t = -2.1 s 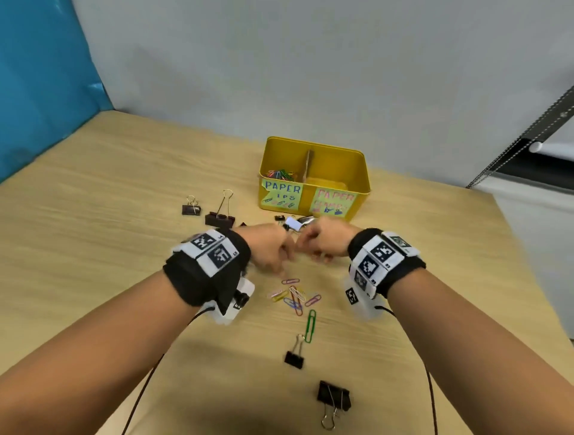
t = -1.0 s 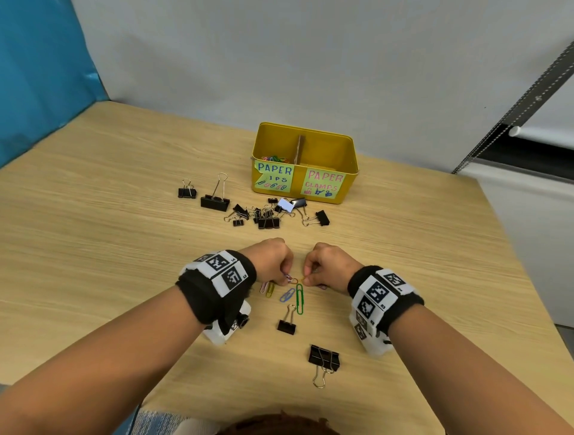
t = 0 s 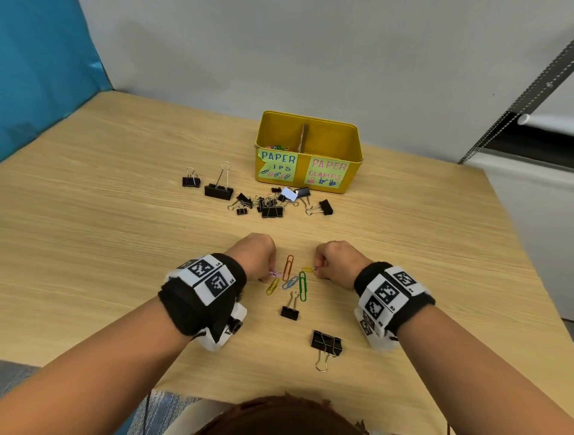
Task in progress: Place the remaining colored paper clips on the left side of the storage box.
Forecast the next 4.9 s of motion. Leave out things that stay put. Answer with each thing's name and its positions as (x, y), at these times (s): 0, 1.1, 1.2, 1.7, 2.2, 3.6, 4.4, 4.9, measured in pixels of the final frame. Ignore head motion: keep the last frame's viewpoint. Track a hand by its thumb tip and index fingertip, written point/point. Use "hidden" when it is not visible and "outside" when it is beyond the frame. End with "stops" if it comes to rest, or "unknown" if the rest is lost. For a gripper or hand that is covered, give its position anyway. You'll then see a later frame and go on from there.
green paper clip: (303, 286) (311, 272) (313, 271) (312, 270) (307, 267) hidden hidden hidden
blue paper clip: (291, 283) (291, 283) (291, 283) (291, 283) (291, 283) (291, 289) (292, 270) hidden
left hand: (271, 275)/(273, 269) (282, 267)/(283, 262) (281, 266)/(281, 262) (279, 264)/(279, 261) (280, 264)/(280, 261) (277, 289)/(276, 282) (269, 263)/(273, 260) (282, 232)/(280, 220)
right hand: (315, 269)/(315, 267) (312, 268)/(313, 256) (315, 265)/(312, 260) (319, 257)/(313, 256) (314, 268)/(310, 263) (297, 286)/(286, 276) (295, 262)/(292, 260) (287, 238)/(284, 234)

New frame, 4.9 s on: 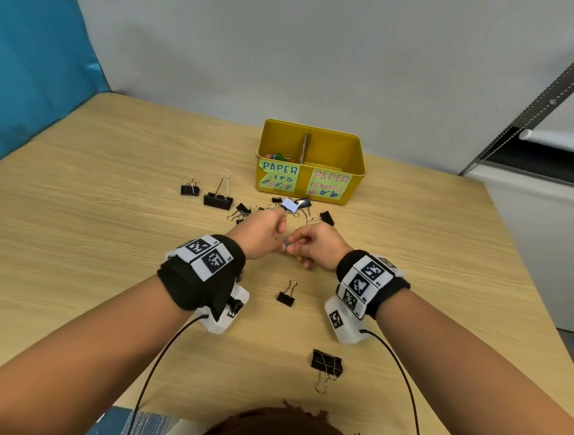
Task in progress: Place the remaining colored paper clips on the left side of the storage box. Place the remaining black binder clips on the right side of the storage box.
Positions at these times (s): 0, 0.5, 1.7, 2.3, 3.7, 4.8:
large black binder clip: (218, 201) hidden (250, 173) hidden hidden hidden
small black binder clip: (189, 190) hidden (226, 186) hidden hidden hidden
pale blue binder clip: (290, 205) (290, 205) (290, 205) (290, 205) (325, 151) hidden
medium black binder clip: (326, 218) (326, 218) (326, 218) (326, 218) (330, 183) hidden
left hand: (282, 245)/(282, 234) (240, 158)/(245, 126) (245, 186)/(245, 171) (319, 159)/(320, 147) (284, 232)/(286, 221) (279, 219)/(283, 217)
right hand: (288, 251)/(285, 247) (300, 134)/(287, 115) (275, 181)/(276, 177) (339, 138)/(337, 135) (321, 162)/(318, 147) (278, 247)/(282, 229)

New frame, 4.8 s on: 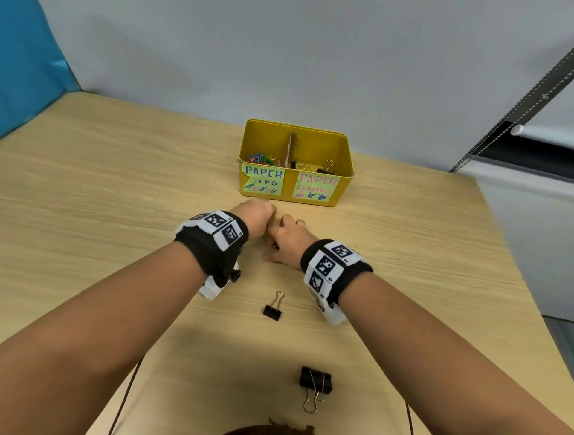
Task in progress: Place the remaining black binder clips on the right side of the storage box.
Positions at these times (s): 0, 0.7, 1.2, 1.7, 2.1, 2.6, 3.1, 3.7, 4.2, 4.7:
large black binder clip: (316, 380) (316, 380) (316, 380) (322, 368) (290, 320) (271, 289) (246, 331) (252, 337) (256, 292) (261, 225)
small black binder clip: hidden (303, 262) (317, 270) (318, 272) (319, 269) (308, 255) (308, 263) (310, 261) (317, 242) (320, 135)
left hand: (264, 226)/(269, 223) (282, 328)/(292, 302) (305, 362)/(340, 368) (318, 376)/(331, 344) (293, 324)/(304, 311) (271, 296)/(280, 288) (237, 344)/(264, 303) (238, 346)/(264, 321) (247, 296)/(265, 285) (249, 232)/(262, 215)
right hand: (264, 256)/(268, 236) (286, 274)/(297, 261) (306, 282)/(308, 273) (309, 284)/(310, 273) (312, 273)/(310, 265) (306, 250)/(306, 245) (304, 279)/(309, 243) (306, 271)/(303, 257) (310, 253)/(308, 238) (317, 140)/(315, 129)

